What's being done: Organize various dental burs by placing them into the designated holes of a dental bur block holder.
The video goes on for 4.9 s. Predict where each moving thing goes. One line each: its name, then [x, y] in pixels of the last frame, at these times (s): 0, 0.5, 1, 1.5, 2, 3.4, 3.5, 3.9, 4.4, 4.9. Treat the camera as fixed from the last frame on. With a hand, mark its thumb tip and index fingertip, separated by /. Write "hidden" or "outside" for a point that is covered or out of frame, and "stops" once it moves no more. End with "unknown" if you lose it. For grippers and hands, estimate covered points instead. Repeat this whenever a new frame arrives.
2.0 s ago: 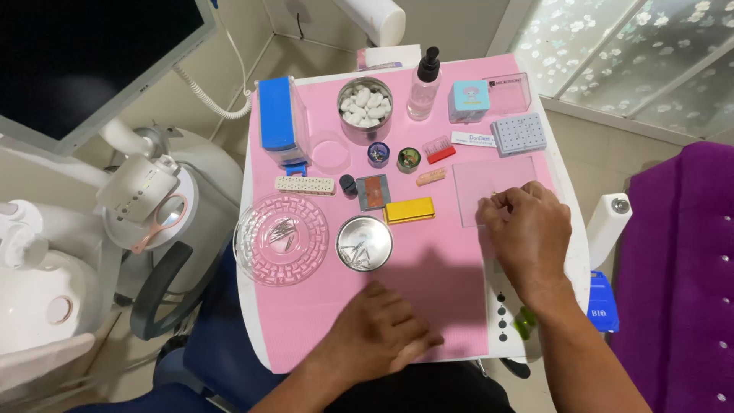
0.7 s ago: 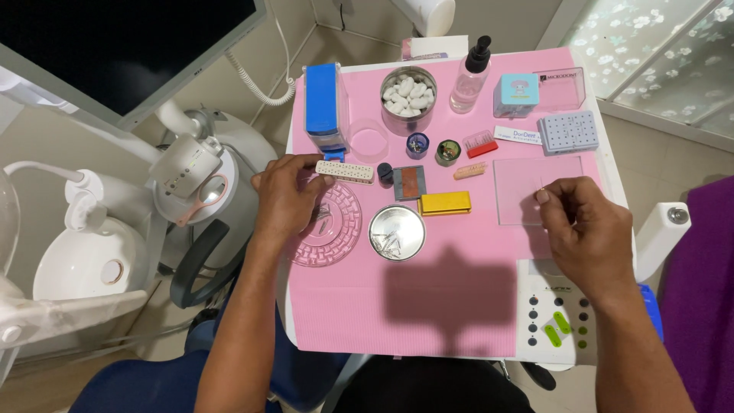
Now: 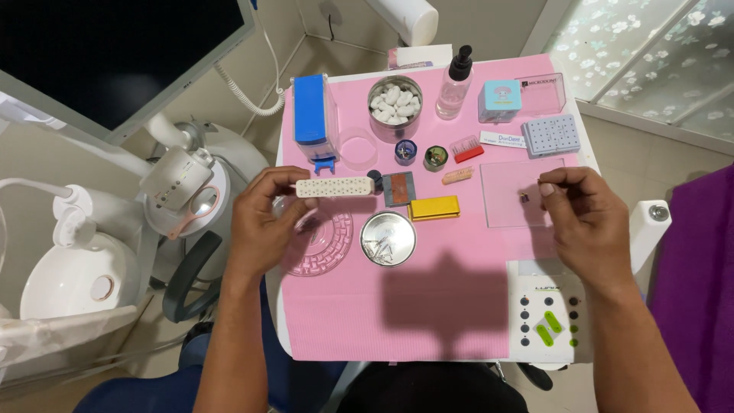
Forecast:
white perforated bur block holder: [335, 187] [462, 208] [467, 211] [469, 213] [468, 214] [474, 221] [475, 226] [488, 224] [495, 206] [483, 236]
yellow-banded dental bur: [540, 182] [521, 183] [486, 198] [486, 202] [480, 206] [479, 194] [489, 204] [508, 210] [517, 206] [505, 243]
left hand: [312, 200]/[308, 180] [435, 221]/[435, 200] [448, 221]/[450, 197] [450, 223]/[451, 202] [449, 223]/[450, 202] [457, 195]/[473, 172] [466, 199]/[486, 178] [481, 207]/[493, 210] [467, 225]/[471, 183] [457, 250]/[464, 218]
right hand: [547, 187]/[543, 181] [536, 184]/[535, 175] [496, 202]/[500, 183] [490, 208]/[497, 186] [485, 210]/[490, 186] [504, 250]/[490, 231] [498, 249]/[494, 222] [496, 247]/[509, 194] [530, 222]/[533, 185] [515, 247]/[514, 225]

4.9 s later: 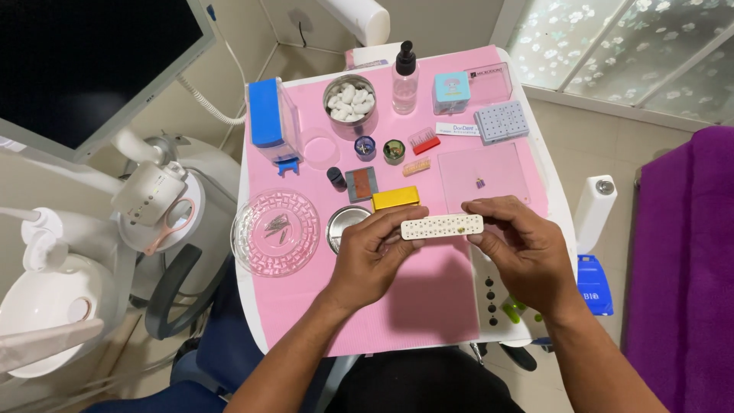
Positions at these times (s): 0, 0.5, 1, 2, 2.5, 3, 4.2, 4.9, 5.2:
white perforated bur block holder: [442, 226] [432, 224] [433, 221] [431, 213] [431, 213] [430, 213] [413, 204] stops
yellow-banded dental bur: [462, 231] [457, 224] [452, 218] [473, 205] [467, 210] hidden [451, 199] stops
left hand: [418, 242]/[422, 210] [416, 240]/[419, 212] [419, 240]/[419, 207] [413, 232]/[415, 196] [412, 231]/[414, 195] [412, 232]/[412, 197] [398, 226]/[393, 188] stops
right hand: [472, 234]/[469, 213] [465, 227]/[461, 213] [463, 222]/[459, 213] [488, 202]/[478, 200] [483, 207]/[476, 202] [479, 214]/[467, 207] [499, 181]/[496, 170] [483, 181]/[485, 181] [496, 179]/[498, 178]

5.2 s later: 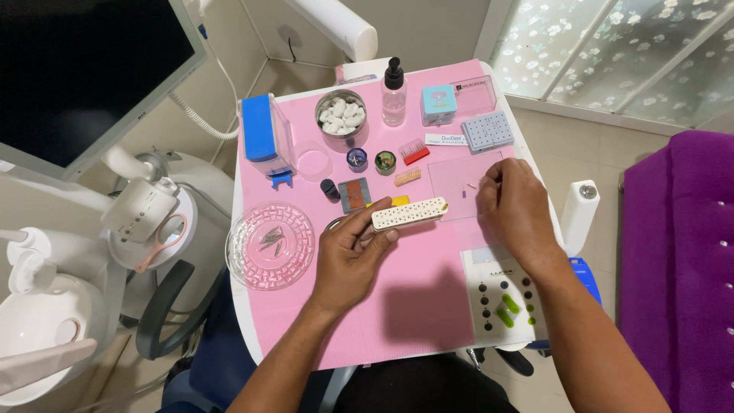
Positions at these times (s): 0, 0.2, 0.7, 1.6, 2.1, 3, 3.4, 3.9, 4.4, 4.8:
yellow-banded dental bur: [444, 208] [447, 207] [452, 207] [457, 210] stops
purple-banded dental bur: hidden hidden hidden [472, 194] [466, 195] [452, 205] [452, 205] [452, 203] [454, 202] [476, 190]
right hand: [488, 186]/[490, 185] [504, 174]/[509, 175] [507, 179]/[504, 172] [477, 201]/[491, 184] [474, 197]/[496, 177] [462, 205]/[462, 194] [485, 202]/[474, 182] [483, 202]/[469, 190] [456, 212]/[457, 194] [488, 192]/[486, 186]

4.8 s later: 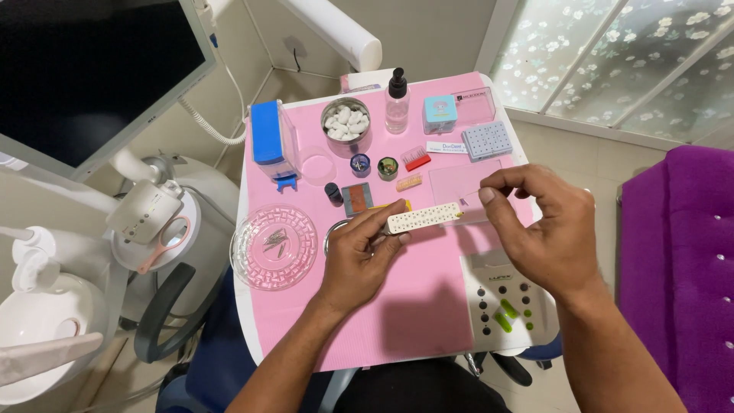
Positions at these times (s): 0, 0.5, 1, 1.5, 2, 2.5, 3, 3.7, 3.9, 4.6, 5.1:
white perforated bur block holder: [425, 217] [425, 218] [424, 218] [426, 218] [426, 218] [427, 217] [425, 216] [425, 215] [424, 215] [422, 215] [413, 209]
yellow-banded dental bur: [459, 215] [458, 216] [459, 216] [461, 217] [460, 216] [462, 216] [458, 215] hidden hidden hidden [447, 205]
purple-banded dental bur: [477, 192] [467, 199] [464, 201] [461, 207] [463, 203] [461, 204] [472, 199] [456, 208] [453, 208] [448, 207] [443, 204]
right hand: [488, 194]/[487, 188] [477, 199]/[478, 191] [476, 200]/[477, 194] [471, 203]/[469, 196] [475, 200]/[467, 190] [468, 207]/[459, 194] [476, 204]/[468, 196] [471, 210]/[463, 203] [468, 211]/[461, 205] [465, 212]/[455, 199] [482, 194]/[473, 175]

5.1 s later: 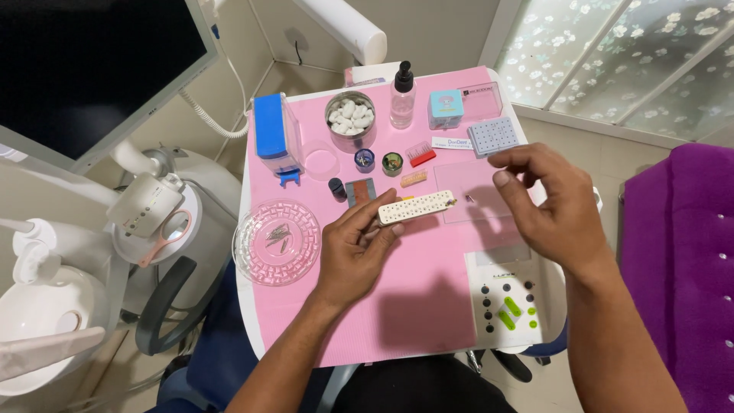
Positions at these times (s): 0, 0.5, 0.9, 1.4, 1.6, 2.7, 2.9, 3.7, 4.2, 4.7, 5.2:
left hand: [404, 230]/[400, 194] [394, 225]/[385, 190] [392, 227]/[384, 192] [396, 228]/[389, 192] [398, 229]/[392, 191] [405, 236]/[399, 212] stops
right hand: [487, 192]/[479, 173] [467, 206]/[473, 196] [466, 202]/[472, 202] [498, 172]/[504, 171] [509, 171]/[513, 165] [471, 200]/[478, 185] [481, 195]/[491, 178] [482, 203]/[484, 184] [478, 201]/[481, 183] [480, 201]/[484, 185] [469, 203]/[468, 188]

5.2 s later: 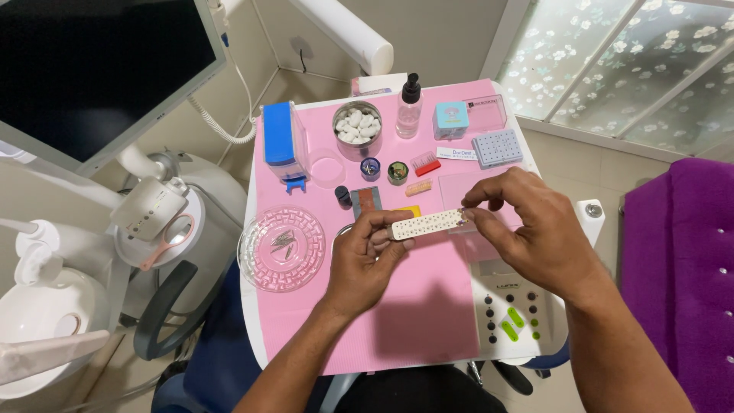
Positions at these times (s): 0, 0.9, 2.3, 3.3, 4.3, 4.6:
white perforated bur block holder: [429, 224] [433, 227] [434, 229] [433, 225] [419, 211] [421, 212]
yellow-banded dental bur: [462, 223] [466, 225] hidden hidden [453, 202] hidden
purple-banded dental bur: [459, 223] [463, 225] hidden hidden [450, 200] hidden
slender metal dental bur: [462, 210] [466, 214] [439, 221] hidden [454, 198] [455, 197]
left hand: [408, 242]/[407, 218] [412, 245]/[408, 220] [419, 245]/[413, 220] [418, 245]/[411, 219] [402, 229]/[393, 207] [405, 230]/[397, 206]
right hand: [475, 211]/[474, 196] [478, 214]/[468, 207] [448, 213]/[438, 204] [458, 214]/[438, 201] [475, 193]/[464, 178] [461, 203]/[457, 187]

